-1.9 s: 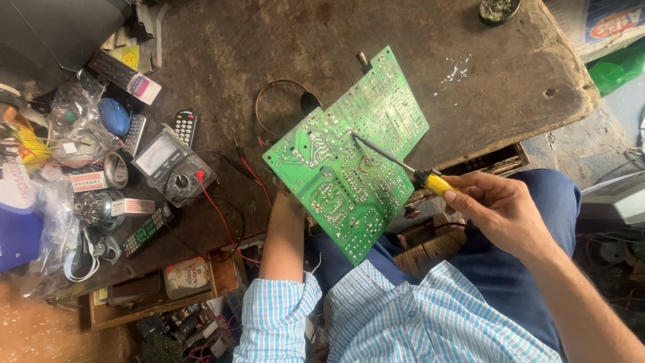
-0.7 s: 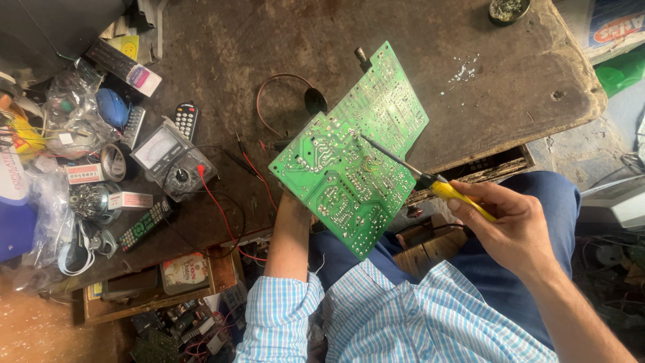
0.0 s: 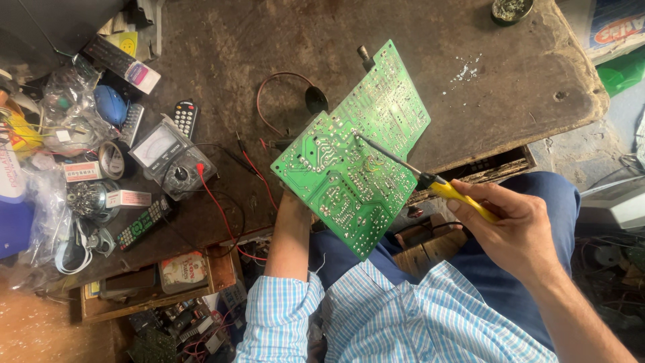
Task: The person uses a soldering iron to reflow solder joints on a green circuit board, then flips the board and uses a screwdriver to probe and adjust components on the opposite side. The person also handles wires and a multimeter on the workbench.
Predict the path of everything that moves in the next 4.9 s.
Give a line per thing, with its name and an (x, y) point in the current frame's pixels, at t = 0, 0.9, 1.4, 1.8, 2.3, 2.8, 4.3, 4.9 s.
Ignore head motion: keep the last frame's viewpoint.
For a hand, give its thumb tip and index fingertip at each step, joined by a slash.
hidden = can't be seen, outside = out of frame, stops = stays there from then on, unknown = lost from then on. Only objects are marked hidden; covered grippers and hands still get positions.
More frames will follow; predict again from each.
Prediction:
right hand: (454, 206)/(455, 185) (463, 207)/(461, 182) (467, 202)/(460, 177) (461, 192)/(451, 183) (456, 202)/(444, 190) (461, 209)/(457, 188) (451, 211)/(452, 188) (454, 212)/(457, 188)

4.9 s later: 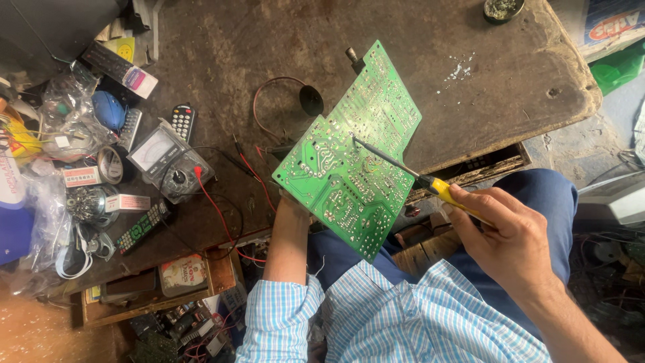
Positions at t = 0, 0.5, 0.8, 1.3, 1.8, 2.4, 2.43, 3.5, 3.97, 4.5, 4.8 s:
yellow-handled soldering iron: (433, 185) (437, 184) (443, 182) (445, 182) (449, 180) (449, 180) (448, 180) (436, 186) (428, 186) (441, 173) (442, 172)
right hand: (452, 210)/(453, 186) (457, 210)/(457, 189) (462, 208)/(462, 187) (466, 208)/(465, 183) (470, 208)/(470, 182) (472, 206)/(472, 185) (471, 206)/(471, 185) (457, 206)/(454, 186) (450, 199)/(438, 191) (464, 193)/(460, 175) (465, 192)/(461, 174)

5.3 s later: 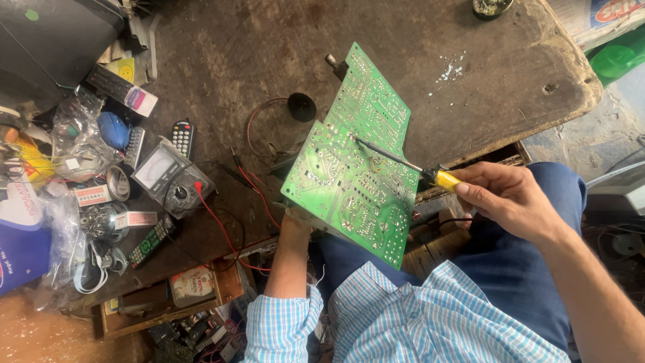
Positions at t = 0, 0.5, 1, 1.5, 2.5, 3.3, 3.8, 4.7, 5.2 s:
green circuit board: (357, 157) (352, 157) (352, 157) (353, 156) (365, 153) (375, 152) stops
yellow-handled soldering iron: (436, 177) (440, 178) (432, 181) (444, 169) (470, 182) (464, 187) (465, 176) (463, 179) (489, 143)
left hand: (303, 178)/(317, 162) (300, 171)/(318, 156) (295, 169)/(316, 153) (295, 172)/(317, 151) (312, 166)/(322, 166) (308, 149)/(319, 154) (350, 156)/(334, 131) (354, 161)/(339, 137) (324, 158)/(339, 142)
right hand: (461, 187)/(450, 180) (463, 189)/(452, 179) (456, 192)/(447, 179) (476, 198)/(469, 178) (491, 207)/(499, 187) (484, 214)/(489, 200) (488, 208)/(495, 188) (485, 212)/(492, 194) (519, 180)/(524, 162)

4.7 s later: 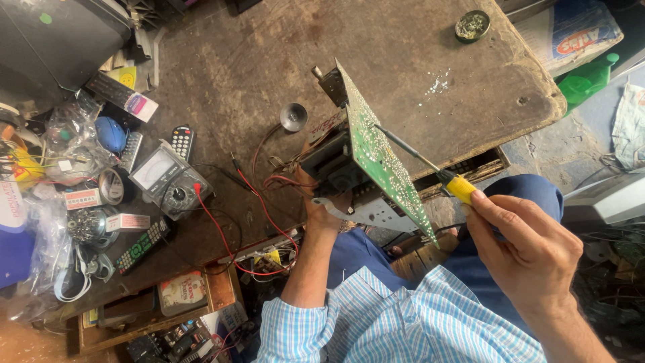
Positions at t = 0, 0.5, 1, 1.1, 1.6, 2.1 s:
green circuit board: (375, 155) (371, 156) (339, 160) (335, 161) (329, 169) (330, 155)
yellow-handled soldering iron: (451, 182) (474, 147) (537, 214) (497, 223) hidden hidden
left hand: (350, 167)/(336, 145) (322, 164)/(336, 150) (295, 162)/(307, 155) (292, 161)/(304, 154) (291, 160)/(303, 153) (306, 147)/(312, 145)
right hand: (472, 211)/(478, 194) (501, 180)/(505, 162) (527, 232)/(522, 228) (495, 244)/(490, 234) (426, 200)/(425, 196) (417, 228)/(417, 220)

